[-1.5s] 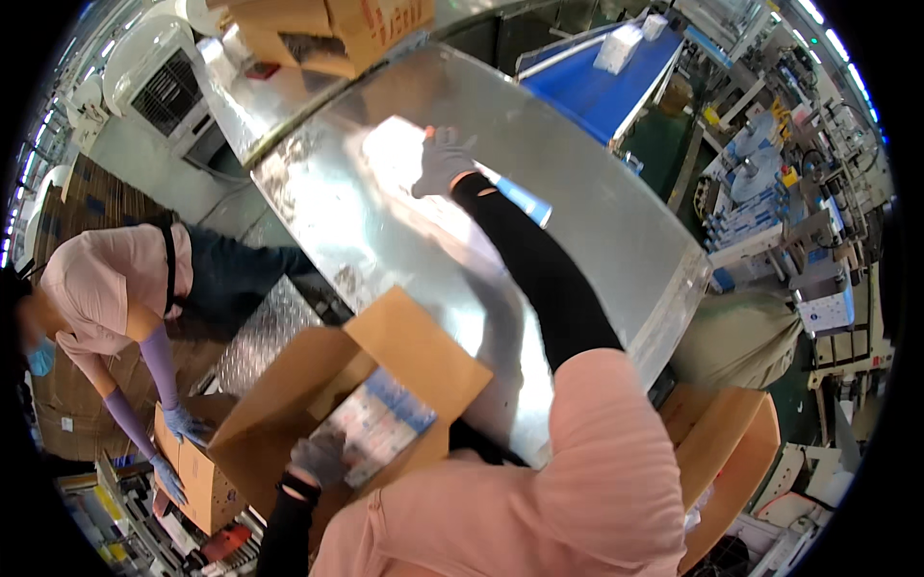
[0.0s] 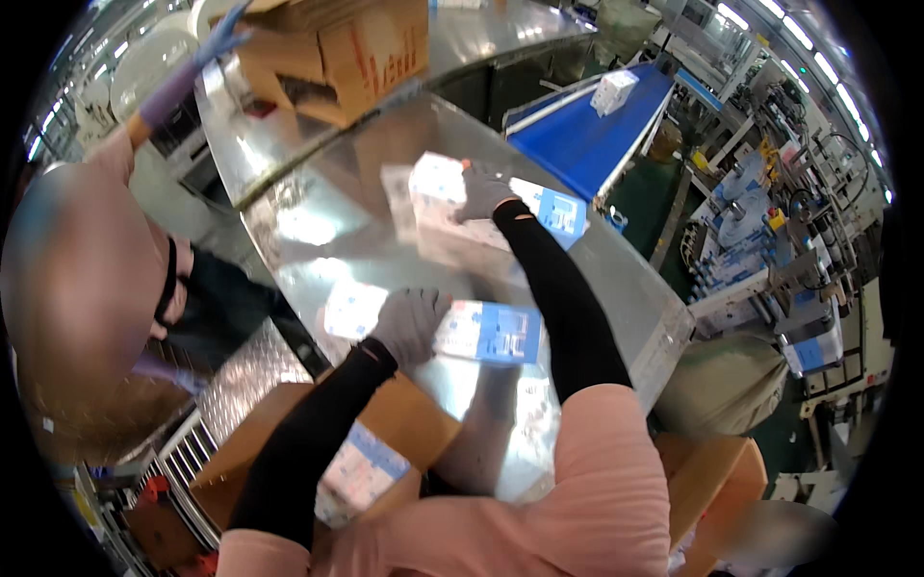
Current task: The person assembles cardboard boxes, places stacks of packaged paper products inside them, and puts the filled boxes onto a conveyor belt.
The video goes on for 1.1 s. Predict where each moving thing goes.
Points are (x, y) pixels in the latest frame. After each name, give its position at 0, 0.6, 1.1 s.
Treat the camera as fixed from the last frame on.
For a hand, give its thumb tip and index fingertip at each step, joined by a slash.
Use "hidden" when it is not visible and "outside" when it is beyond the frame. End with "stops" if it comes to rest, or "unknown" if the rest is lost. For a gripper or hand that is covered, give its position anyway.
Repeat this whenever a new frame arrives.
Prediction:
white and blue paper pack: (433, 325) (317, 496) (351, 501)
white and blue paper pack: (498, 202) (402, 349) (320, 444)
left hand: (432, 337)/(440, 302) (322, 513)/(306, 491) (362, 518)/(347, 476)
right hand: (459, 210)/(471, 165) (492, 304)/(474, 278) (322, 413)/(315, 399)

